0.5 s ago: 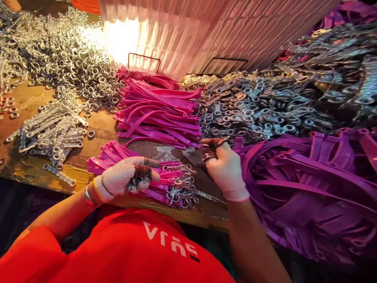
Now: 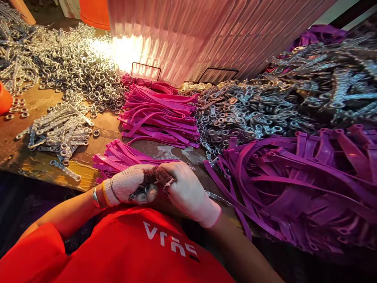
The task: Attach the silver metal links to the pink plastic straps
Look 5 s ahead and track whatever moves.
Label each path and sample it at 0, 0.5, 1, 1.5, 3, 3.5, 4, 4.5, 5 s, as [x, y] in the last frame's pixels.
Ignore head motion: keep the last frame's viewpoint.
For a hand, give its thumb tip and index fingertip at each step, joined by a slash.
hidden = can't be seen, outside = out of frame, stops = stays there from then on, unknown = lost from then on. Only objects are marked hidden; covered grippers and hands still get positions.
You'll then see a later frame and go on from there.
pink plastic strap: hidden hidden [147, 122] [135, 153] hidden hidden [139, 164] hidden hidden
silver metal link: [159, 181] [153, 179] [143, 138] [151, 162] hidden hidden hidden hidden hidden
silver metal link: hidden hidden hidden hidden hidden hidden hidden [217, 131] [210, 142]
handful of silver metal rings: [140, 182] [136, 190] [121, 169] [122, 174] hidden hidden hidden [148, 156] [151, 158]
right hand: [164, 176]/[156, 173] [156, 184]/[158, 188] [146, 138]/[146, 138] [156, 165]/[152, 170] unknown

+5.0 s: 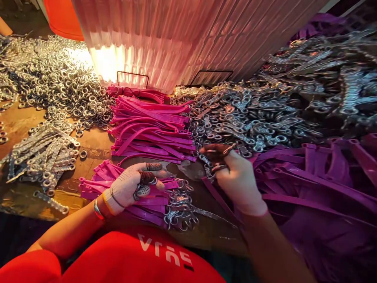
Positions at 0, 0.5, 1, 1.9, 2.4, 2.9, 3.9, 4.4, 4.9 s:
pink plastic strap: hidden hidden hidden hidden [138, 134] [131, 190] [146, 228] [143, 228] [147, 186]
silver metal link: [206, 164] [162, 184] [163, 189] [152, 204] [145, 156] [148, 236] [158, 207] [156, 206] [181, 193]
handful of silver metal rings: [142, 189] [141, 201] [123, 206] [122, 198] [122, 195] [116, 190] hidden hidden hidden
left hand: [160, 176]/[165, 168] [158, 187]/[162, 171] [135, 186]/[146, 178] [149, 194]/[143, 205] [133, 172]/[138, 169] [125, 165]/[131, 168] [152, 217]/[154, 223] [149, 214]/[153, 224] unknown
right hand: [213, 163]/[200, 149] [158, 188]/[155, 175] [158, 193]/[156, 180] [159, 210]/[159, 208] [148, 158]/[147, 156] [156, 239]/[160, 251] [172, 217]/[164, 212] [162, 219]/[164, 217] [189, 210]/[188, 206]

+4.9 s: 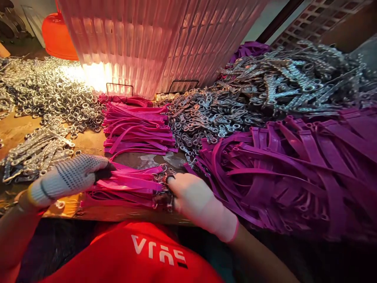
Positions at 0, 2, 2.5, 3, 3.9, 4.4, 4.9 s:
pink plastic strap: hidden hidden [124, 170] [155, 184] [129, 186] [134, 203] [140, 200]
silver metal link: hidden [171, 152] [162, 160] stops
right hand: [172, 187]/[171, 185] [181, 165]/[175, 161] [143, 169]/[140, 168] [150, 169]/[135, 175] [149, 185]/[136, 180] [149, 185]/[142, 187] [157, 185]/[145, 176]

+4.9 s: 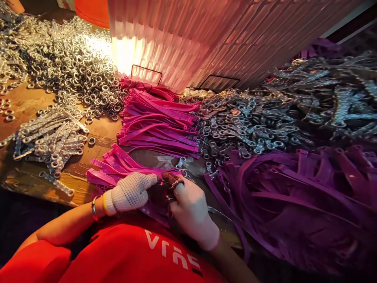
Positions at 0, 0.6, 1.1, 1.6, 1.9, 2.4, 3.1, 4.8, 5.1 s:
pink plastic strap: [157, 206] [158, 211] [146, 179] hidden hidden hidden hidden hidden hidden
pink plastic strap: hidden hidden hidden hidden hidden hidden hidden [167, 167] [152, 178]
silver metal link: hidden hidden hidden [204, 165] [194, 161] [184, 170] [178, 175] [188, 192] [185, 191]
handful of silver metal rings: hidden hidden hidden hidden hidden [162, 177] hidden [148, 165] [131, 161]
right hand: [178, 193]/[165, 181] [172, 197]/[172, 198] [192, 205]/[189, 204] [210, 168]/[206, 166] [199, 168]/[187, 158] [194, 180]/[180, 164] [183, 184]/[170, 168] [193, 198]/[188, 199] [197, 236]/[190, 234]

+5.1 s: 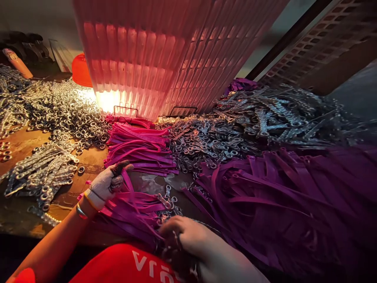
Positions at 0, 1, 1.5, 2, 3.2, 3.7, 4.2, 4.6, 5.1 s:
pink plastic strap: [133, 197] [146, 227] [144, 228] [139, 203] hidden hidden hidden hidden hidden
silver metal link: [163, 206] [151, 202] [156, 203] [169, 203] hidden hidden hidden hidden hidden
silver metal link: hidden hidden hidden hidden hidden [199, 148] [159, 188] [153, 184] [157, 181]
handful of silver metal rings: [116, 184] hidden hidden hidden [133, 197] hidden hidden hidden hidden
left hand: [127, 167]/[132, 165] [150, 206]/[151, 211] [146, 207]/[146, 215] [118, 204]/[117, 198] [139, 186]/[143, 177] [145, 198]/[148, 184] [155, 193]/[151, 180] [152, 191]/[149, 180] [153, 187]/[148, 173]
right hand: [171, 246]/[166, 246] [159, 208]/[153, 204] [160, 215]/[156, 213] [178, 218]/[172, 216] unknown

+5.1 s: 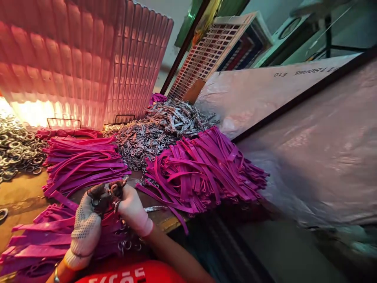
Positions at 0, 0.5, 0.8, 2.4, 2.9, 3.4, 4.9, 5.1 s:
pink plastic strap: hidden hidden hidden [110, 228] [109, 239] [97, 206] hidden hidden
silver metal link: [112, 191] [109, 198] [110, 204] [115, 208] [117, 206] [125, 197] hidden hidden
silver metal link: hidden hidden hidden hidden hidden hidden [115, 205] [124, 194]
right hand: [106, 199]/[106, 193] [115, 211]/[108, 203] [109, 214]/[111, 209] [126, 217]/[120, 215] [121, 225]/[119, 222] [137, 180]/[136, 181] [122, 217]/[120, 217] [126, 205]/[122, 206]

